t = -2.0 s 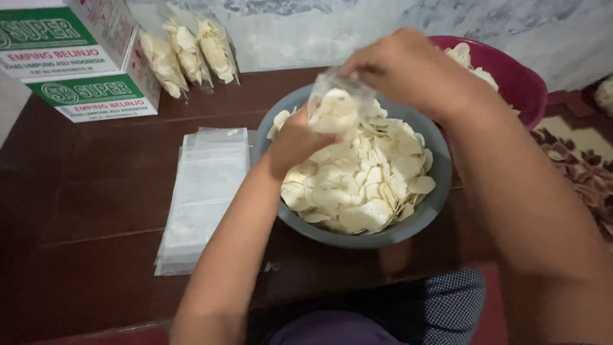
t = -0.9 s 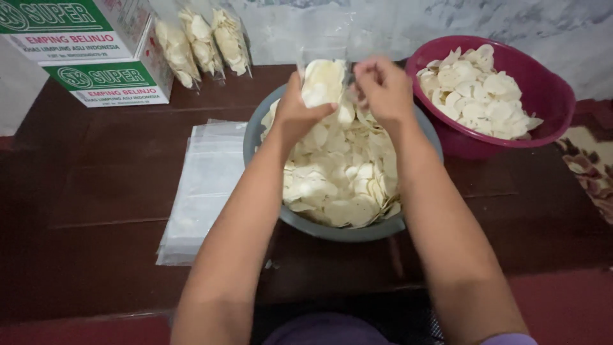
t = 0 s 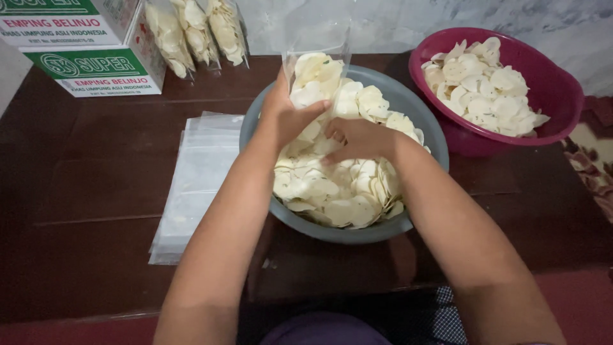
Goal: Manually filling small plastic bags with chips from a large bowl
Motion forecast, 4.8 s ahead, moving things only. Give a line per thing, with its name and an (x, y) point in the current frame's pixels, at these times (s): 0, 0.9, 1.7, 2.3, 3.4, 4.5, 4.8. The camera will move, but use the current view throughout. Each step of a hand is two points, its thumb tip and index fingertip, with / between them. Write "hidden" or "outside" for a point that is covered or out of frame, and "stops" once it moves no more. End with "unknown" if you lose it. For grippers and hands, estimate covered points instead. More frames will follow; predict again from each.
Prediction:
clear plastic bag of chips: (315, 77) (324, 81) (341, 93) (340, 98) (346, 98) (331, 91) (334, 89)
small stack of white chips: hidden (386, 59) (374, 69) hidden hidden hidden hidden
left hand: (325, 107)/(300, 60) (325, 110)/(311, 62) (339, 129)/(330, 84) (340, 129)/(332, 78) (341, 124)/(334, 88) (342, 112)/(338, 85) (340, 106)/(335, 83)
right hand: (329, 164)/(330, 138) (394, 62)/(413, 28) (361, 76)/(361, 70) (349, 78)/(338, 77) (370, 85)/(359, 72) (362, 95)/(337, 89) (371, 74)/(356, 77)

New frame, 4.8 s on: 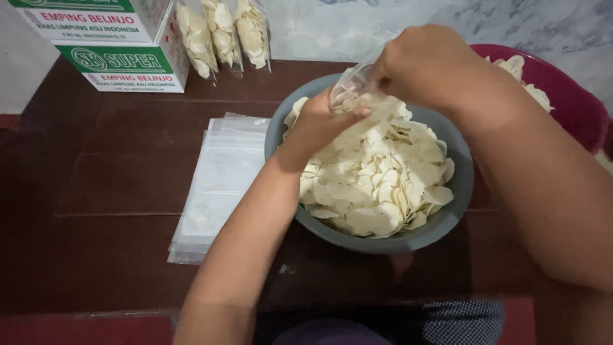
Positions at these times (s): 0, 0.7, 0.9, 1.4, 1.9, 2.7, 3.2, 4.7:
clear plastic bag of chips: (360, 98) (348, 88) (350, 85) (361, 90) (364, 93) (369, 104) (372, 100) (366, 105)
small stack of white chips: hidden hidden hidden (426, 55) (377, 79) hidden hidden hidden
left hand: (366, 115)/(360, 92) (353, 104)/(336, 82) (367, 102)/(332, 73) (366, 110)/(354, 78) (369, 116)/(362, 94) (375, 120)/(366, 90) (373, 117)/(365, 98) (374, 122)/(363, 94)
right hand: (398, 85)/(382, 87) (397, 105)/(394, 93) (374, 143)/(374, 119) (448, 54)/(450, 31) (387, 58)/(387, 51) (393, 87)/(382, 73) (393, 57)/(395, 60) (395, 94)/(354, 97)

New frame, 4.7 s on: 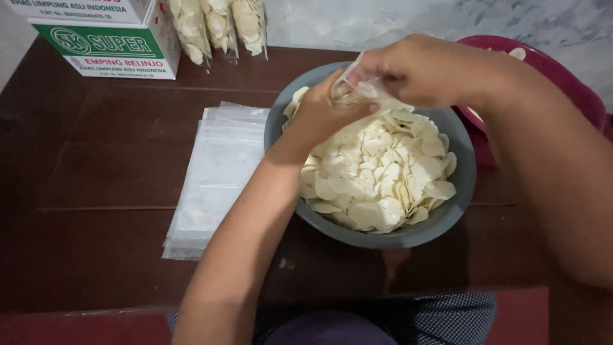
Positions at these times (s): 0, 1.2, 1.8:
right hand: (397, 83)/(354, 84) (409, 95)/(378, 88) (389, 59)/(381, 57)

